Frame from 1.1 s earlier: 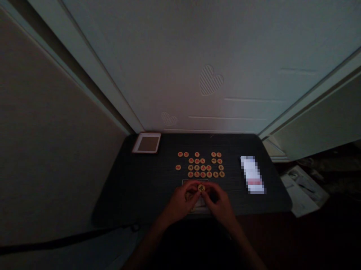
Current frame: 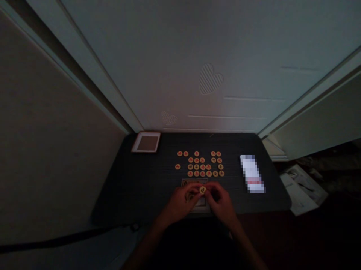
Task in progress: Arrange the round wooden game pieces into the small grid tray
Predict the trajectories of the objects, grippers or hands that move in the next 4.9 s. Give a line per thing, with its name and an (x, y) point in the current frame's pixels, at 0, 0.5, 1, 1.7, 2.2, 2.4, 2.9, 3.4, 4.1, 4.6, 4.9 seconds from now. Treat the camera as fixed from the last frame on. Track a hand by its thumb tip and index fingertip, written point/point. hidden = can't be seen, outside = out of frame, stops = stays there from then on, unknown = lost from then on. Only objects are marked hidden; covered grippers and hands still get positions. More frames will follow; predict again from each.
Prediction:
left hand: (203, 194)/(205, 188) (203, 195)/(204, 187) (201, 197)/(202, 188) (198, 196)/(204, 189) (198, 197)/(202, 193) (199, 196)/(202, 192) (182, 189)/(183, 182) stops

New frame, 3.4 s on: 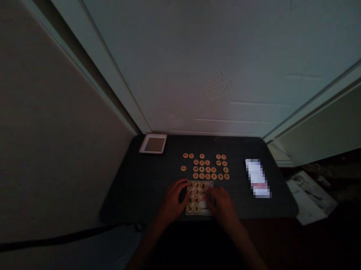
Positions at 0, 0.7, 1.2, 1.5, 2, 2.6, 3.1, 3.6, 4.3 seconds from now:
left hand: (188, 193)/(190, 186) (187, 193)/(190, 186) (187, 192)/(190, 185) (187, 192)/(190, 185) (187, 192)/(190, 185) (185, 184)/(188, 178) (195, 175)/(198, 172) (195, 175)/(198, 172) (194, 168)/(193, 168)
right hand: (207, 198)/(205, 195) (209, 196)/(206, 194) (206, 194)/(202, 192) (207, 198)/(203, 192) (206, 197)/(202, 193) (216, 191)/(212, 188) (226, 191)/(222, 187) stops

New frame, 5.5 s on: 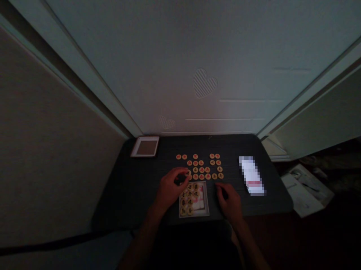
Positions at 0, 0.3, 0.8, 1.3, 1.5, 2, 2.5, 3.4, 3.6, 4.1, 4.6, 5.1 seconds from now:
round wooden game piece: (188, 173) (193, 180) (202, 190) (202, 192) (202, 192) (202, 192) (202, 190) (203, 192) stops
left hand: (188, 178)/(188, 173) (193, 185)/(193, 177) (203, 197)/(203, 187) (203, 198)/(205, 189) (203, 198)/(203, 190) (202, 196)/(203, 189) (201, 194)/(202, 188) (202, 196)/(204, 190) (202, 197)/(202, 191) (199, 191)/(201, 191) (199, 195)/(203, 192) (201, 200)/(203, 191)
right hand: (220, 189)/(216, 186) (215, 191)/(211, 188) (206, 192)/(204, 189) (205, 191)/(205, 192) (205, 192)/(203, 192) (206, 193)/(203, 190) (204, 196)/(202, 188) (204, 197)/(203, 189) (203, 198)/(202, 190) (203, 197)/(201, 191) (201, 197)/(203, 193) (202, 196)/(202, 196)

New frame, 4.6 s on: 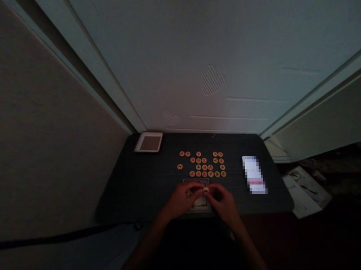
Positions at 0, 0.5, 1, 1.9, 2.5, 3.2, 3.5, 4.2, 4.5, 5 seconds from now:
round wooden game piece: (206, 190) (206, 190) (204, 193) (202, 204) (202, 200) (200, 188) (200, 188) (203, 195) (204, 196) (203, 193)
left hand: (203, 191)/(206, 189) (204, 196)/(206, 188) (203, 195)/(205, 191) (198, 203)/(202, 197) (200, 200)/(203, 194) (200, 189)/(201, 185) (197, 185)/(199, 186) (202, 195)/(203, 192) (202, 195)/(205, 193) (202, 198)/(203, 190)
right hand: (205, 193)/(206, 190) (205, 192)/(205, 193) (207, 192)/(203, 197) (201, 208)/(200, 196) (201, 203)/(199, 194) (204, 188)/(199, 184) (200, 193)/(197, 184) (204, 199)/(201, 190) (206, 196)/(203, 193) (205, 195)/(202, 190)

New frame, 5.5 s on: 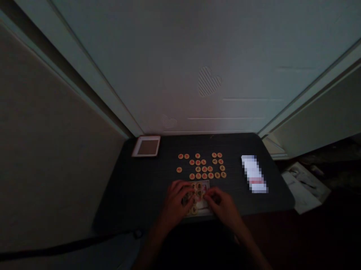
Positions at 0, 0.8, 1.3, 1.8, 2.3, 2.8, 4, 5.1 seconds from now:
left hand: (193, 197)/(195, 192) (192, 203)/(197, 200) (192, 203)/(196, 200) (193, 202)/(197, 198) (193, 202)/(198, 193) (191, 200)/(196, 191) (190, 199)/(196, 190) (196, 176)/(203, 171)
right hand: (206, 197)/(205, 198) (201, 200)/(202, 203) (202, 201)/(202, 203) (205, 206)/(201, 203) (205, 206)/(200, 196) (205, 201)/(199, 191) (203, 206)/(198, 192) (217, 193)/(212, 186)

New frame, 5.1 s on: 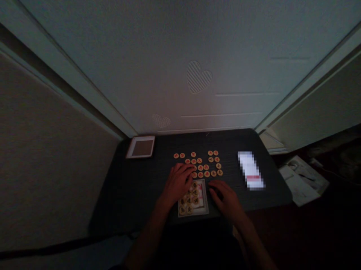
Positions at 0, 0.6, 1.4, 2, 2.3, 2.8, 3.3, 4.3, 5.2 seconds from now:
round wooden game piece: (194, 168) (188, 168) (184, 169) (184, 169) (183, 169) (184, 177) (187, 190) (191, 191) (198, 194)
left hand: (192, 175)/(199, 170) (185, 176)/(192, 169) (185, 173)/(187, 171) (183, 173)/(186, 170) (183, 173)/(185, 168) (184, 181)/(187, 175) (188, 195)/(191, 187) (193, 196)/(193, 189) (197, 197)/(200, 197)
right hand: (213, 192)/(208, 185) (214, 190)/(209, 186) (214, 191)/(209, 187) (214, 191)/(210, 186) (214, 191)/(209, 186) (206, 196)/(202, 189) (200, 204)/(195, 196) (203, 198)/(198, 193) (201, 200)/(198, 195)

